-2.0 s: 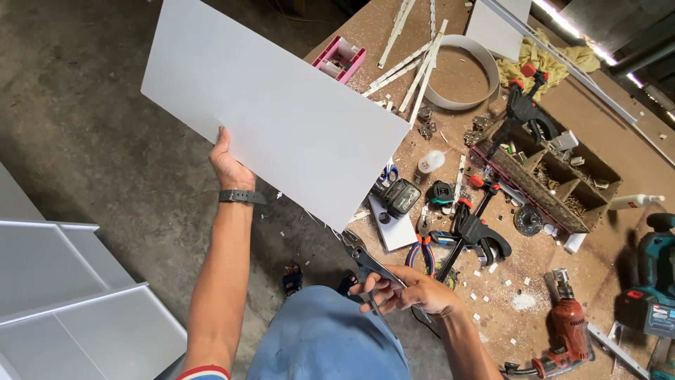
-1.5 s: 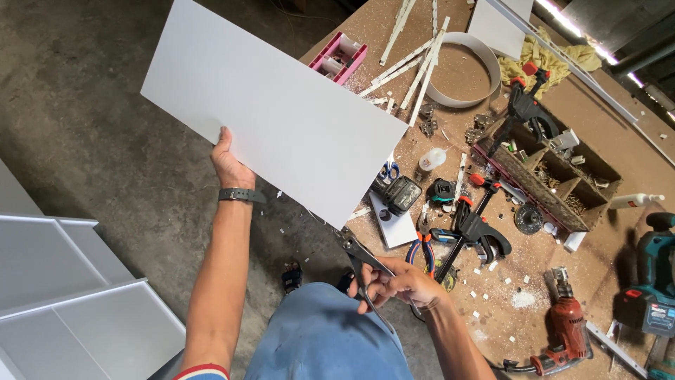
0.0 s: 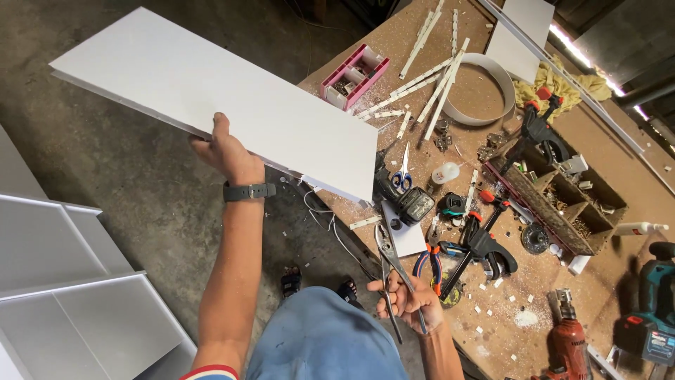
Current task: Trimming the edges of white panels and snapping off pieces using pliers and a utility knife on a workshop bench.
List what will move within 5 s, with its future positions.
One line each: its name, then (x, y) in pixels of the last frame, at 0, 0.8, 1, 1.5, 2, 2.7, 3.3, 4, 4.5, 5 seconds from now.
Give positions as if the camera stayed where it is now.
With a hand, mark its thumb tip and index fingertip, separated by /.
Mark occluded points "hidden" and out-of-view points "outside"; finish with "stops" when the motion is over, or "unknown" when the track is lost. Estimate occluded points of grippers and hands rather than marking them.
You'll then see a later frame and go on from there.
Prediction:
white rectangular panel: (221, 106) (226, 98) (244, 93) (258, 78) (278, 74) (286, 62) (310, 63) (316, 64) (313, 61) (315, 58)
metal cutting pliers: (393, 269) (391, 251) (398, 221) (371, 206) (379, 207) (361, 237) (349, 211) (360, 194) (357, 202) (352, 204)
left hand: (219, 116)/(202, 119) (235, 97)/(209, 104) (254, 83)/(203, 88) (278, 83)/(259, 93) (295, 98)/(282, 98) (312, 114)/(302, 116) (338, 92)/(292, 54) (383, 86)/(379, 77) (382, 83)/(382, 68) (377, 87)/(379, 70)
right hand: (413, 307)/(393, 286) (400, 305)/(374, 266) (384, 222)/(382, 218) (358, 207)/(356, 212) (365, 212)/(366, 217) (359, 264)/(349, 239) (358, 234)/(345, 215) (358, 208)/(354, 208) (361, 217)/(354, 208) (359, 226)/(347, 224)

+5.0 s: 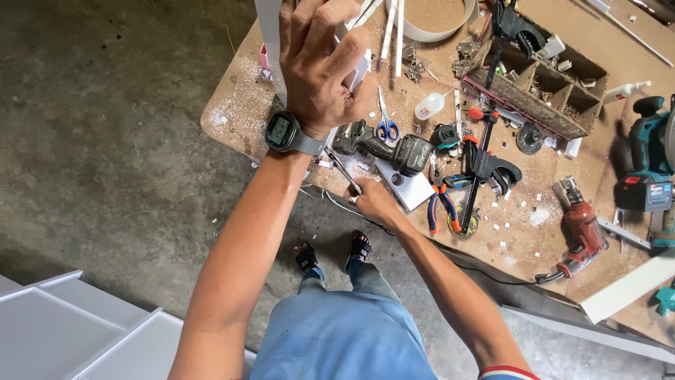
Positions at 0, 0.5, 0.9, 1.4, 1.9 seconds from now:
metal cutting pliers: (346, 176) (357, 202) (350, 177) (350, 178) (352, 187)
left hand: (361, 61)/(361, 40) (364, 63)/(365, 45) (357, 60)/(361, 42) (360, 57)/(361, 39) (376, 59)/(371, 43)
right hand: (361, 196)/(348, 198) (364, 226)/(354, 207) (358, 193)/(346, 183) (337, 174)/(336, 177) (340, 172)/(335, 182)

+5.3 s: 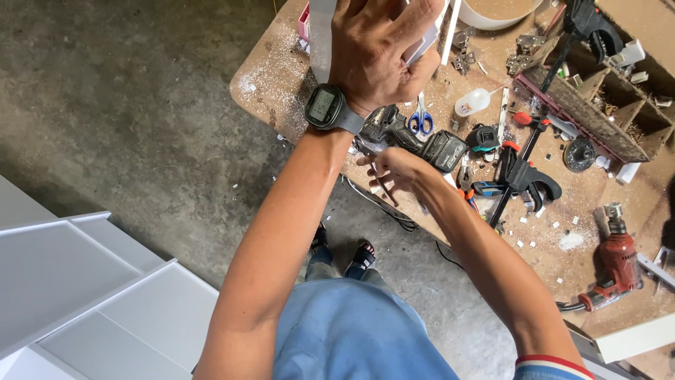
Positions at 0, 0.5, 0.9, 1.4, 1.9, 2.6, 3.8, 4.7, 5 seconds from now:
white rectangular panel: hidden (317, 42) (344, 63) (378, 87) (378, 78) (379, 57) (298, 44) (307, 35) (313, 42)
metal cutting pliers: (374, 169) (363, 165) (364, 154) (404, 216) (369, 178) (359, 168) (377, 163) (363, 164) (368, 157)
right hand: (375, 174)/(358, 167) (367, 184)/(358, 171) (367, 172)/(363, 177) (400, 241)/(399, 220) (373, 195)/(363, 177) (354, 159)/(353, 160) (362, 155)/(361, 158) (371, 183)/(361, 183) (373, 176)/(374, 182)

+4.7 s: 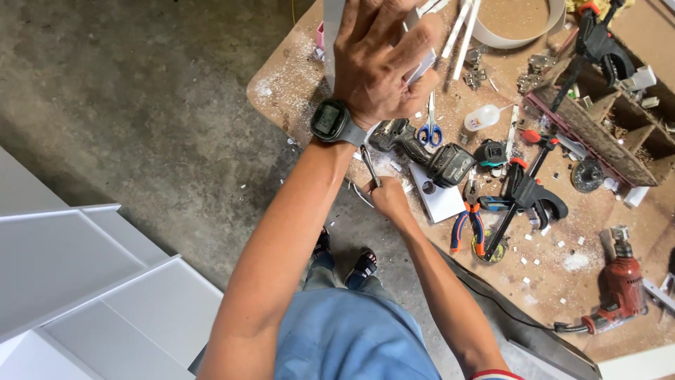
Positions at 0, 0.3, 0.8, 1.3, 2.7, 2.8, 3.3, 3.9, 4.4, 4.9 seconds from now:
white rectangular panel: (332, 42) (337, 49) (342, 27) (333, 33) (329, 31) (327, 28) (330, 40) (330, 42) (328, 42) (336, 37)
metal cutting pliers: (371, 171) (378, 166) (387, 197) (381, 174) (381, 167) (382, 170) (378, 171) stops
left hand: (423, 50)/(439, 19) (423, 46)/(439, 24) (422, 38)/(439, 11) (423, 39)/(438, 9) (428, 40)/(444, 0) (427, 39)/(441, 5) (435, 46)/(453, 18) (435, 41)/(445, 16) (434, 37)/(449, 13) (429, 38)/outside
right hand: (377, 190)/(367, 189) (380, 183)/(381, 190) (386, 211)/(379, 197) (374, 177)/(373, 179) (373, 169)/(370, 175) (371, 167)/(368, 171) (362, 155)/(364, 163) (367, 159)/(368, 170) (366, 161)/(367, 171) (368, 166)/(366, 174)

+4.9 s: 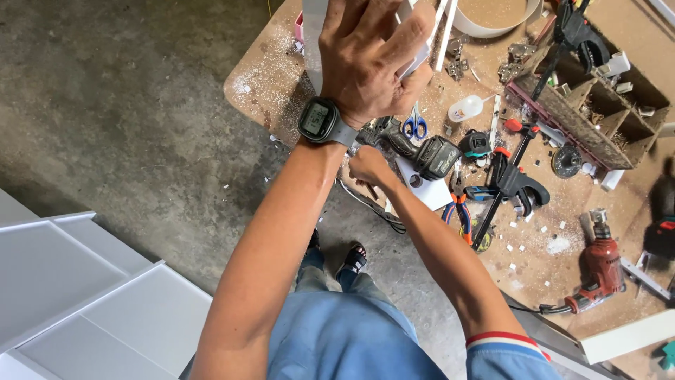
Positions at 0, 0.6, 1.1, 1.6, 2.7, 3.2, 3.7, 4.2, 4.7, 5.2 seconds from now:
white rectangular panel: (315, 47) (383, 78) (392, 87) (399, 76) (252, 87) (422, 51) (399, 71) (236, 103) (242, 169) (243, 173)
metal cutting pliers: (364, 177) (373, 201) (509, 233) (515, 232) stops
blue and black utility knife: (480, 193) (480, 193) (480, 193) (480, 193) hidden (480, 198) (495, 212) (352, 224) (309, 205) (344, 168)
orange and blue handled pliers: (458, 209) (458, 209) (458, 209) (458, 209) (472, 223) stops
left hand: (409, 45)/(435, 6) (398, 34)/outside (383, 35)/outside (386, 43)/(385, 13) (212, 101)/(212, 89) (444, 4)/(413, 16) outside (196, 138)/(181, 85) (203, 249)/(201, 238) (205, 256)/(205, 249)
right hand: (356, 168)/(355, 177) (377, 220)/(380, 211) (493, 245)/(497, 250) (430, 230)/(452, 210) (475, 190)/(484, 209) (488, 194)/(481, 201) (491, 225)/(479, 212) (341, 229)/(346, 213) (309, 216)/(316, 194) (348, 162)/(348, 171)

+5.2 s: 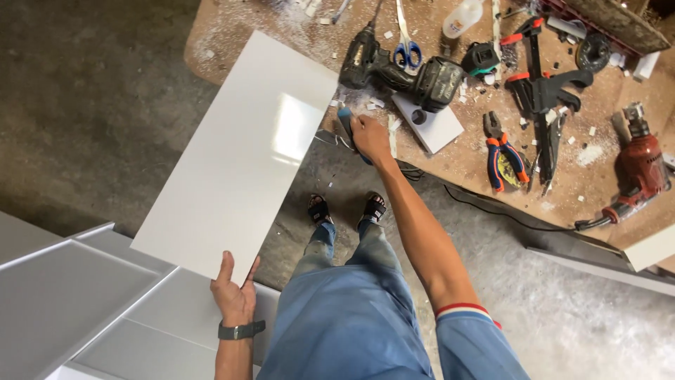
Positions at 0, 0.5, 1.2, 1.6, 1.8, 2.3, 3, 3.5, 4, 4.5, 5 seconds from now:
white rectangular panel: (243, 158) (240, 158) (208, 141) (235, 63) (251, 121) (241, 155) (237, 169) (239, 163) stops
blue and black utility knife: (349, 127) (349, 102) (354, 159) (346, 155) (331, 164) (329, 175) (327, 180) (327, 175) (338, 188) (355, 204) (354, 204)
left hand: (228, 254)/(226, 246) (208, 257)/(211, 251) (190, 251)/(126, 229) (248, 116)/(257, 137) (223, 195)/(236, 207) (199, 269)/(224, 257) (208, 298)/(225, 283) (207, 295)/(224, 283) (208, 286)/(227, 275) (205, 277)/(225, 271) (216, 271)/(234, 264)
right hand: (352, 119)/(355, 128) (349, 101)/(358, 113) (348, 163)/(352, 152) (347, 173)/(349, 141) (333, 184)/(332, 152) (329, 195)/(325, 168) (329, 194)/(327, 167) (329, 190)/(326, 163) (340, 192)/(332, 184) (350, 198)/(341, 194) (345, 197)/(344, 204)

